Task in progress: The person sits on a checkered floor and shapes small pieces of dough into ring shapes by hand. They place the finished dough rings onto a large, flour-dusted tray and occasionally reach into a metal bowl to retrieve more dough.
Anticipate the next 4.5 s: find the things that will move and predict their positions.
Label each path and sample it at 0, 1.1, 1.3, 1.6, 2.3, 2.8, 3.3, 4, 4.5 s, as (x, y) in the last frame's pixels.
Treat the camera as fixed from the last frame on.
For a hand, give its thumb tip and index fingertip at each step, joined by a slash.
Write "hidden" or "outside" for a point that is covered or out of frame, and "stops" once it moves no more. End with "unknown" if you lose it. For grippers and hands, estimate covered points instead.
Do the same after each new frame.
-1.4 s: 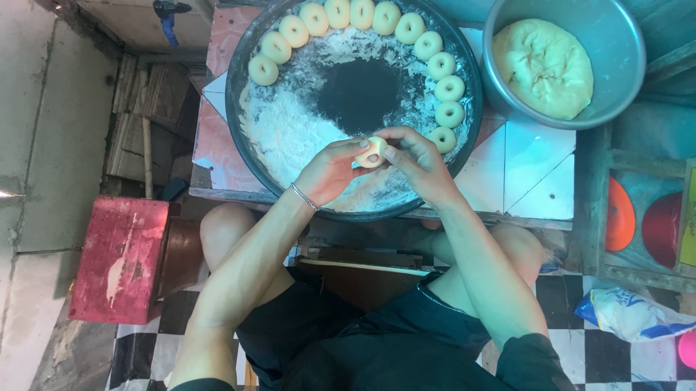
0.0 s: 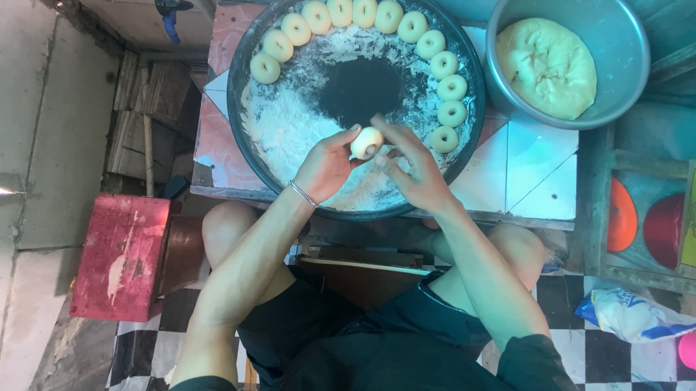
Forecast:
small dough ring: (367, 142) (371, 147) (369, 155) (367, 149) (377, 169) (375, 156) (372, 149) (379, 148) (377, 147)
left hand: (363, 127)/(371, 131) (362, 131)/(370, 135) (370, 138)/(378, 144) (363, 134)/(371, 137) (380, 154)/(385, 165) (371, 141)/(375, 146) (366, 138)/(371, 139) (369, 135)/(371, 140) (376, 140)/(378, 144)
right hand: (381, 154)/(374, 116) (380, 157)/(377, 126) (372, 160)/(368, 134) (375, 166)/(370, 135) (381, 169)/(376, 134) (388, 157)/(385, 126) stops

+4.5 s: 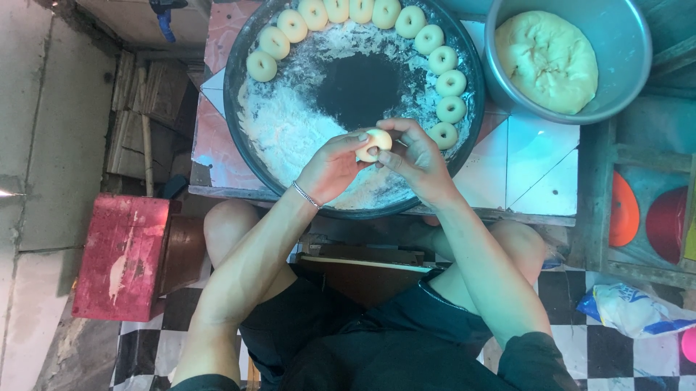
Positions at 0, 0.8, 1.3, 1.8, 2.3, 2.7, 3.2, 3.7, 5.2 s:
left hand: (373, 137)/(376, 142) (371, 138)/(383, 140) (375, 139)/(384, 145) (373, 137)/(378, 146) (380, 144)/(383, 154) (360, 131)/(366, 134) (368, 131)/(375, 138) (364, 131)/(375, 141) (367, 133)/(376, 134)
right hand: (385, 153)/(383, 122) (393, 138)/(377, 134) (389, 139)/(376, 128) (383, 147)/(377, 128) (400, 134)/(380, 121) (400, 137)/(380, 117) (385, 151)/(378, 124) (373, 161)/(369, 140) (385, 146)/(381, 123)

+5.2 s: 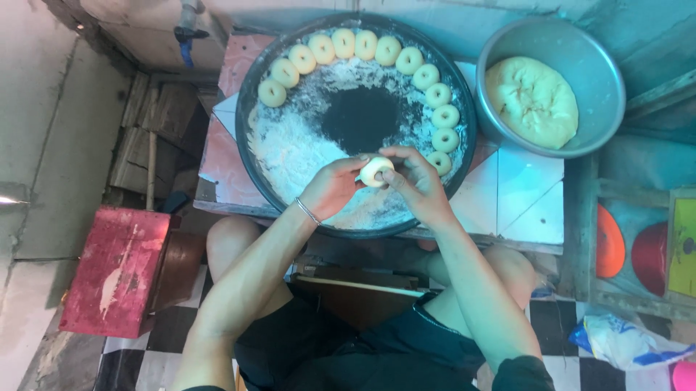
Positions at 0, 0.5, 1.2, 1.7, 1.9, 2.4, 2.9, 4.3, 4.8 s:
left hand: (370, 158)/(378, 160) (358, 153)/(367, 149) (365, 162)/(373, 167) (364, 163)/(372, 165) (361, 157)/(367, 158) (360, 159)/(366, 161) (372, 161)/(385, 171) (355, 148)/(367, 156) (364, 158)/(366, 160)
right hand: (386, 171)/(383, 150) (371, 173)/(367, 149) (374, 180)/(372, 154) (382, 172)/(381, 151) (379, 171)/(374, 152) (380, 172)/(377, 151) (385, 165)/(373, 157) (383, 167)/(381, 141) (378, 175)/(378, 139)

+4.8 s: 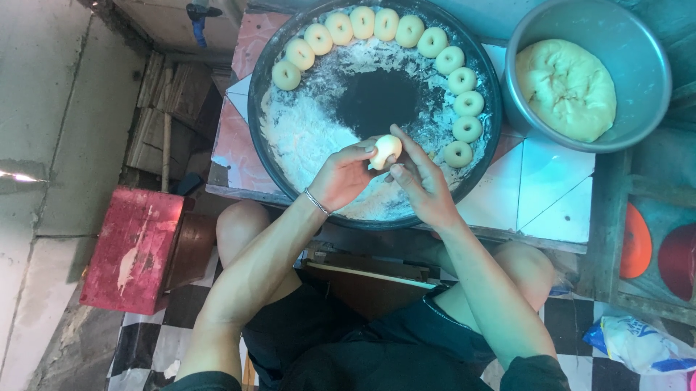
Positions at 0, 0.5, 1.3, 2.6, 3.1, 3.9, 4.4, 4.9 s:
small dough ring: (385, 151) (380, 165) (386, 153) (383, 162) stops
left hand: (379, 148)/(381, 150) (382, 150)/(384, 168) (374, 140)/(382, 143) (384, 148)/(390, 159) (382, 147)/(390, 155) (387, 151)/(400, 156) (382, 149)/(392, 152) (384, 150)/(396, 157)
right hand: (394, 167)/(395, 128) (380, 176)/(383, 141) (396, 166)/(396, 129) (395, 166)/(393, 143) (390, 175)/(393, 145) (399, 166)/(397, 140) stops

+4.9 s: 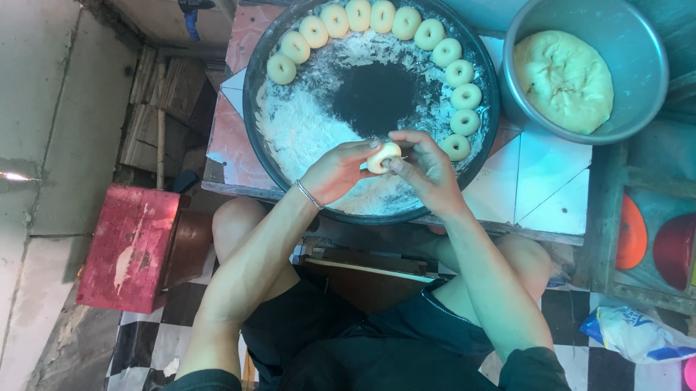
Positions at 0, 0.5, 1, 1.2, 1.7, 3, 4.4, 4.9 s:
small dough ring: (383, 157) (382, 157) (382, 159) (381, 156) (374, 161) (260, 94) (273, 91) (273, 98)
left hand: (382, 144)/(394, 151) (381, 143)/(395, 150) (381, 140)/(394, 150) (380, 140)/(393, 150) (379, 143)/(388, 154) (193, 76)/(204, 75) (221, 74)/(234, 74) (230, 89)/(235, 89)
right hand: (395, 160)/(394, 134) (395, 157)/(387, 137) (401, 155)/(391, 134) (397, 157)/(390, 131) (383, 167)/(383, 134) (274, 85)/(261, 71) (290, 95)/(277, 91) (320, 113)/(303, 99)

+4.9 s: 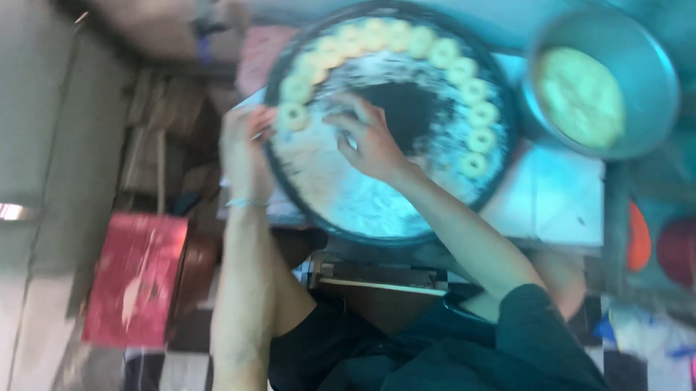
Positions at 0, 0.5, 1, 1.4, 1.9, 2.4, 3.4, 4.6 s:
metal bowl of dough: (601, 83) (570, 76) (590, 161) stops
small lump of dough: hidden hidden hidden hidden (547, 149) (555, 145) (575, 136) (411, 202)
left hand: (257, 109)/(261, 109) (337, 154)/(335, 144) (518, 138)/(530, 105) (509, 135)/(518, 137) (550, 152)/(557, 148) (507, 152)/(520, 144) (566, 138)/(574, 143) (388, 139)/(421, 148)
right hand: (339, 139)/(325, 124) (526, 143)/(531, 132) (559, 143)/(554, 128) (547, 162)/(558, 134) (515, 154)/(525, 138) (513, 160)/(524, 138) (534, 148)/(524, 132) (418, 184)/(398, 174)

